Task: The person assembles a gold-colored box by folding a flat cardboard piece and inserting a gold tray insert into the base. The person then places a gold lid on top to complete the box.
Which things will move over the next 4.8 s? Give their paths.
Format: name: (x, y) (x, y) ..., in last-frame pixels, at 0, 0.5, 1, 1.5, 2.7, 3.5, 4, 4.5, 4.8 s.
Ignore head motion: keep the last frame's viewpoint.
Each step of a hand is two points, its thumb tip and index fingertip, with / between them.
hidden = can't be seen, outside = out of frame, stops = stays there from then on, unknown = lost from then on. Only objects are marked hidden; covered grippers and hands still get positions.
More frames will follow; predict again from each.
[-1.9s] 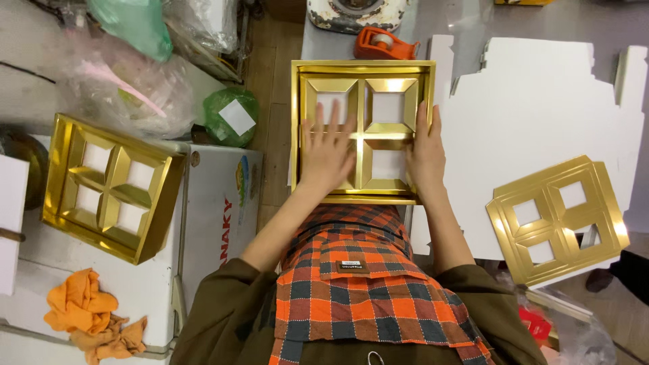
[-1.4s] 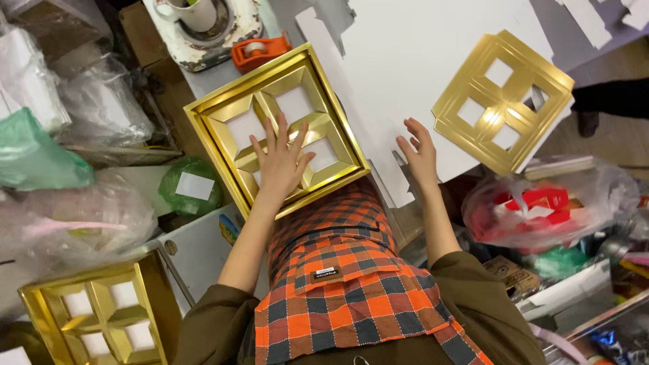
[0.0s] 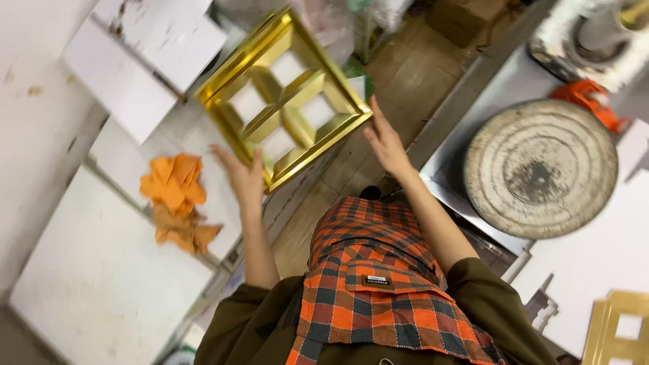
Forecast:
gold box with four-compartment tray: (284, 99) (88, 276) stops
flat gold four-window insert sheet: (621, 333) (621, 333) (621, 333) (464, 76) (469, 75) (440, 81) (502, 54) (459, 61) (459, 61)
left hand: (259, 146)/(213, 141) (308, 349)/(288, 349) (357, 288)/(370, 262) (357, 194)/(355, 174) (359, 200)/(360, 182) (363, 203)/(368, 184) (381, 182)/(379, 163) (432, 152)/(427, 137) (439, 145)/(434, 131)
right hand: (364, 129)/(375, 97) (358, 139)/(362, 112) (428, 146)/(436, 133) (422, 133)/(431, 100) (415, 101)/(410, 87) (448, 145)/(453, 142) (518, 81)/(547, 63) outside outside

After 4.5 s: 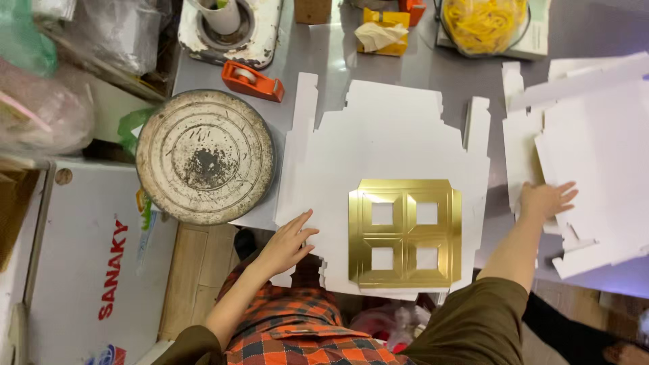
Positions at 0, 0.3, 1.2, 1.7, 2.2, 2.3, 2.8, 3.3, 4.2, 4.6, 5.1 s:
white and gold cardboard box blank: (600, 172) (600, 157) (174, 142) (189, 112) (208, 117) (213, 119) (213, 120) (213, 128) (208, 130) (213, 130) (210, 123)
left hand: (311, 247)/(314, 232) (320, 245)/(322, 230) (178, 180)/(195, 177) (175, 203)/(170, 171) (186, 170)/(180, 151) (188, 168)/(181, 154) (194, 174)/(190, 156) (183, 177)/(189, 161) (169, 180)/(175, 171) (175, 185)/(180, 180) (184, 186)/(192, 178)
right hand: (525, 176)/(550, 182) (592, 188)/(592, 179) (151, 244)/(153, 242) (200, 168)/(199, 165) (202, 182)/(197, 164) (215, 177)/(211, 167) (211, 180)/(228, 168) (219, 188)/(220, 169) (240, 197)/(233, 185) (235, 197)/(233, 193) (219, 207)/(222, 193)

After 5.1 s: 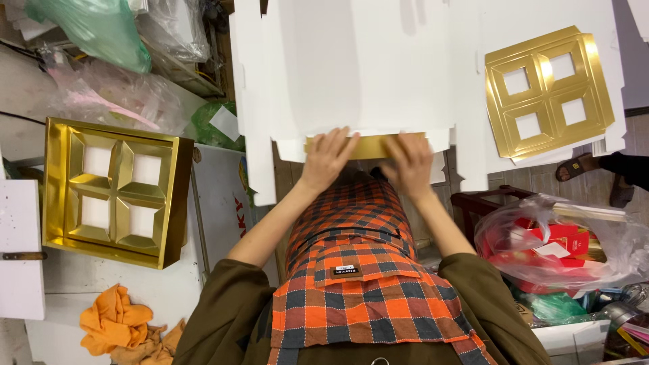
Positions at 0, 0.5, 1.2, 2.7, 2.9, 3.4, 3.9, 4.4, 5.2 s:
white and gold cardboard box blank: (360, 66) (444, 91) (423, 68) (361, 73) (362, 72) (356, 41) (339, 39) (329, 36) (330, 64)
left hand: (342, 145)/(354, 133) (359, 151)/(365, 149) (238, 44)/(251, 23) (305, 139)/(318, 123) (303, 135)/(315, 123) (318, 112)/(292, 68) (347, 131)/(340, 64) (325, 127)/(319, 96) (326, 165)/(318, 129)
right hand: (379, 159)/(389, 140) (450, 119)/(451, 111) (473, 121)/(457, 115) (419, 169)/(395, 148) (421, 157)/(399, 122) (406, 107)/(424, 74) (374, 125)/(372, 59) (355, 125)/(355, 89) (343, 161)/(351, 130)

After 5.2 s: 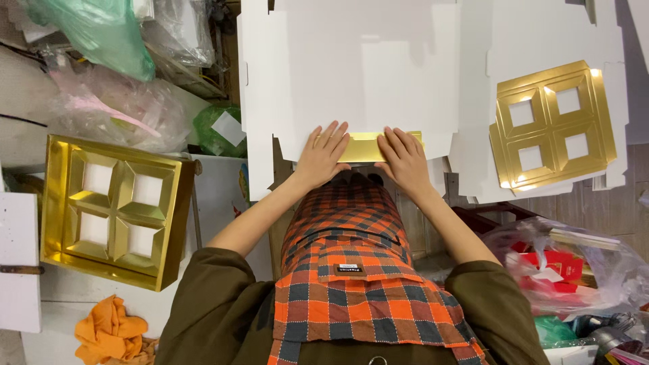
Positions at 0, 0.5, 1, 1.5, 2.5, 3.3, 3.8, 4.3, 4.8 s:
left hand: (351, 168)/(347, 132) (342, 132)/(348, 122) (351, 160)/(347, 136) (353, 170)/(350, 147) (347, 163)/(350, 149) (357, 135)/(360, 103) (356, 125)/(348, 99) (353, 131)/(352, 113) (369, 179)/(363, 173)
right hand: (369, 165)/(380, 134) (389, 134)/(388, 124) (385, 137)/(386, 136) (384, 164)/(385, 147) (387, 161)/(382, 149) (366, 130)/(371, 98) (360, 129)/(366, 102) (413, 107)/(411, 97) (498, 122)/(492, 119)

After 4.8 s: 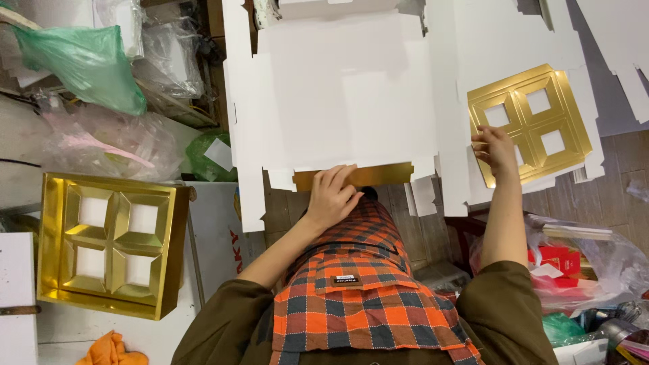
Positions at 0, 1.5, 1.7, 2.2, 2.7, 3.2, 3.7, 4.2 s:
white and gold cardboard box blank: (345, 93) (365, 95) (367, 91) (365, 112) (340, 100) (339, 70) (331, 69) (328, 90)
left hand: (359, 194)/(352, 189) (349, 246)/(358, 181) (369, 191)/(372, 177) (318, 226)/(325, 202) (271, 169)/(283, 153) (276, 146)/(256, 155) (336, 150)/(333, 123) (374, 188)/(366, 147)
right hand: (483, 128)/(477, 125) (402, 190)/(392, 182) (386, 188)/(378, 187) (454, 172)/(476, 152) (423, 152)/(417, 128) (413, 120)/(434, 123) (434, 134)/(454, 121) (393, 123)/(429, 96)

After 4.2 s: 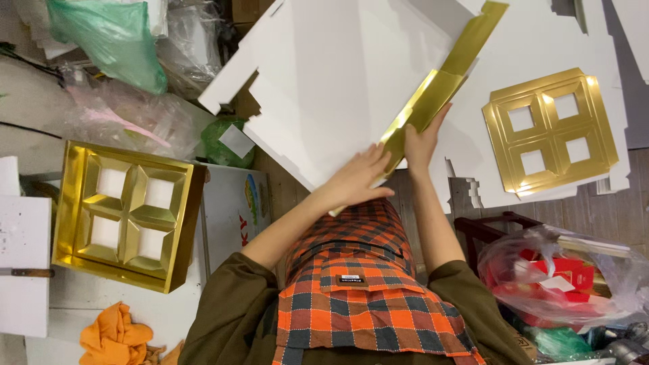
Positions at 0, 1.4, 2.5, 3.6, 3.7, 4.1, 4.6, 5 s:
white and gold cardboard box blank: (350, 86) (367, 107) (358, 110) (361, 110) (363, 109) (357, 109) (366, 108) (358, 108)
left hand: (387, 189)/(382, 147) (301, 121)/(294, 80) (302, 89)/(292, 64) (313, 108)/(310, 66) (312, 109)/(310, 66) (340, 106)/(317, 70) (306, 104)/(304, 87) (275, 180)/(291, 160)
right hand: (411, 126)/(452, 101) (435, 89)/(461, 55) (414, 103)/(422, 60) (417, 95)/(431, 47) (429, 99)/(442, 55) (384, 93)/(409, 58) (435, 100)/(445, 71) (445, 181)/(420, 162)

